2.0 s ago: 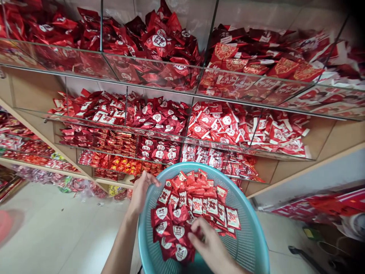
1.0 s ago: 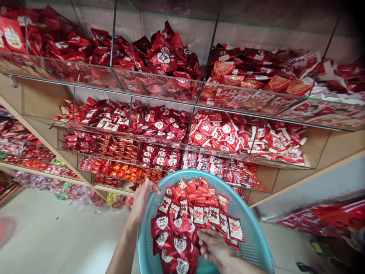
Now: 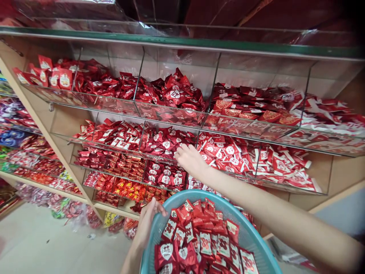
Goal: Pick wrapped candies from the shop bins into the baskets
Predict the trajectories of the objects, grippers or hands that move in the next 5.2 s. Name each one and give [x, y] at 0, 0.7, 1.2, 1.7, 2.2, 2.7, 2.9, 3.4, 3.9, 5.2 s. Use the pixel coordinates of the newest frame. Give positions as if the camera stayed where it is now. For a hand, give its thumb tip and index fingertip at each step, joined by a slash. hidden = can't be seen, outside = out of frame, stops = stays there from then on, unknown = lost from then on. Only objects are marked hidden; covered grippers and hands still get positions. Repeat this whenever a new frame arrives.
turquoise plastic basket: [208, 253] [208, 255] [210, 258] [211, 259] [213, 263] [216, 269] [215, 269] [215, 268] [209, 255] [204, 247]
dark red heart-label candy: hidden [177, 156] [173, 204] [176, 209] [174, 215] [174, 216] [183, 235] [182, 263] hidden hidden
left hand: [155, 199]/[164, 212] [155, 199]/[165, 212] [169, 208]/[168, 216] [171, 212]/[169, 219] [168, 208]/[167, 216] [169, 208]/[168, 214] [168, 206]/[170, 206] [168, 205]/[171, 207] stops
right hand: [181, 159]/[179, 160] [182, 159]/[182, 164] [183, 207]/[183, 207] [184, 205]/[181, 205] [182, 210]/[180, 212] [185, 212]/[182, 214] [192, 227]/[190, 233] [176, 258]/[177, 271] [181, 206]/[182, 218] [168, 141]/[168, 145]

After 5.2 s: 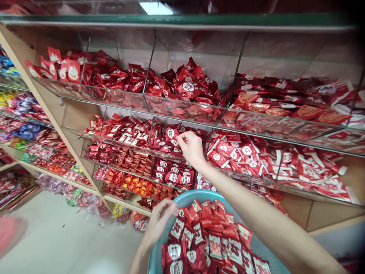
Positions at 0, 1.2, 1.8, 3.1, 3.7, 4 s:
turquoise plastic basket: [217, 255] outside [227, 272] [212, 258] outside outside
dark red heart-label candy: [172, 135] [203, 268] [198, 265] [198, 268] [198, 268] hidden
dark red heart-label candy: hidden hidden hidden [171, 132] [206, 224] outside
right hand: [179, 138]/[178, 143] [215, 273]/outside [209, 270]/outside [169, 135]/[168, 139] [206, 212]/[203, 214] outside/[195, 273]

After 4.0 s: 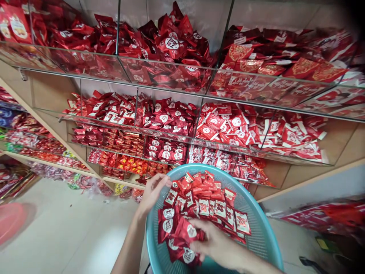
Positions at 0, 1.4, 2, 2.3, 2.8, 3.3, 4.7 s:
turquoise plastic basket: [213, 229] [212, 229] [211, 222] [209, 220] [197, 206] [206, 216] [211, 232]
dark red heart-label candy: [189, 231] [175, 240] [172, 238] [172, 238] hidden hidden hidden
dark red heart-label candy: hidden hidden hidden hidden [144, 112] [156, 136] [201, 267]
right hand: [189, 245]/[184, 227] [175, 248]/[181, 237] [184, 229]/[186, 219] [165, 146]/[162, 144] [148, 113]/[145, 115] [168, 135]/[168, 141] [210, 267]/[213, 270]

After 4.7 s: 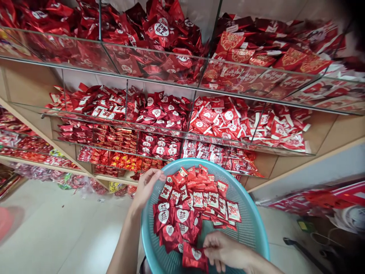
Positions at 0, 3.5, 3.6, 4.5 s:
turquoise plastic basket: [204, 222] [199, 216] [204, 220] [203, 211]
left hand: [161, 172]/[164, 174] [172, 161]/[171, 167] [182, 158]/[179, 165] [183, 160]/[176, 168]

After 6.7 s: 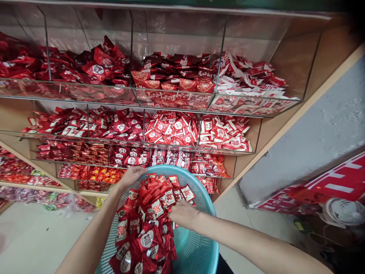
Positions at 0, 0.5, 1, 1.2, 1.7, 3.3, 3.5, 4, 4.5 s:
turquoise plastic basket: [161, 227] [163, 222] [165, 219] [164, 218] [163, 223] [163, 224] [163, 221] stops
red candy with white edges: hidden hidden [173, 136] [171, 135] hidden [185, 224] [177, 245] stops
left hand: [149, 169]/[146, 176] [147, 171]/[144, 178] [146, 171]/[141, 179] [145, 171]/[140, 179] [146, 170]/[144, 177] [147, 170]/[144, 178] [146, 170]/[142, 179] stops
right hand: [177, 216]/[177, 220] [180, 180]/[178, 184] [175, 142]/[177, 138] [177, 137]/[177, 137] [188, 167]/[189, 162] [190, 208]/[185, 210] [189, 200]/[187, 203] [170, 144]/[169, 145] [178, 137]/[181, 141]

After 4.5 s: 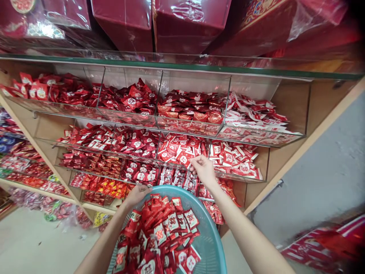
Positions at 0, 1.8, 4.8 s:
red candy with white edges: [185, 160] [193, 264] hidden
right hand: [189, 158]/[192, 162] [176, 238]/[174, 240] unknown

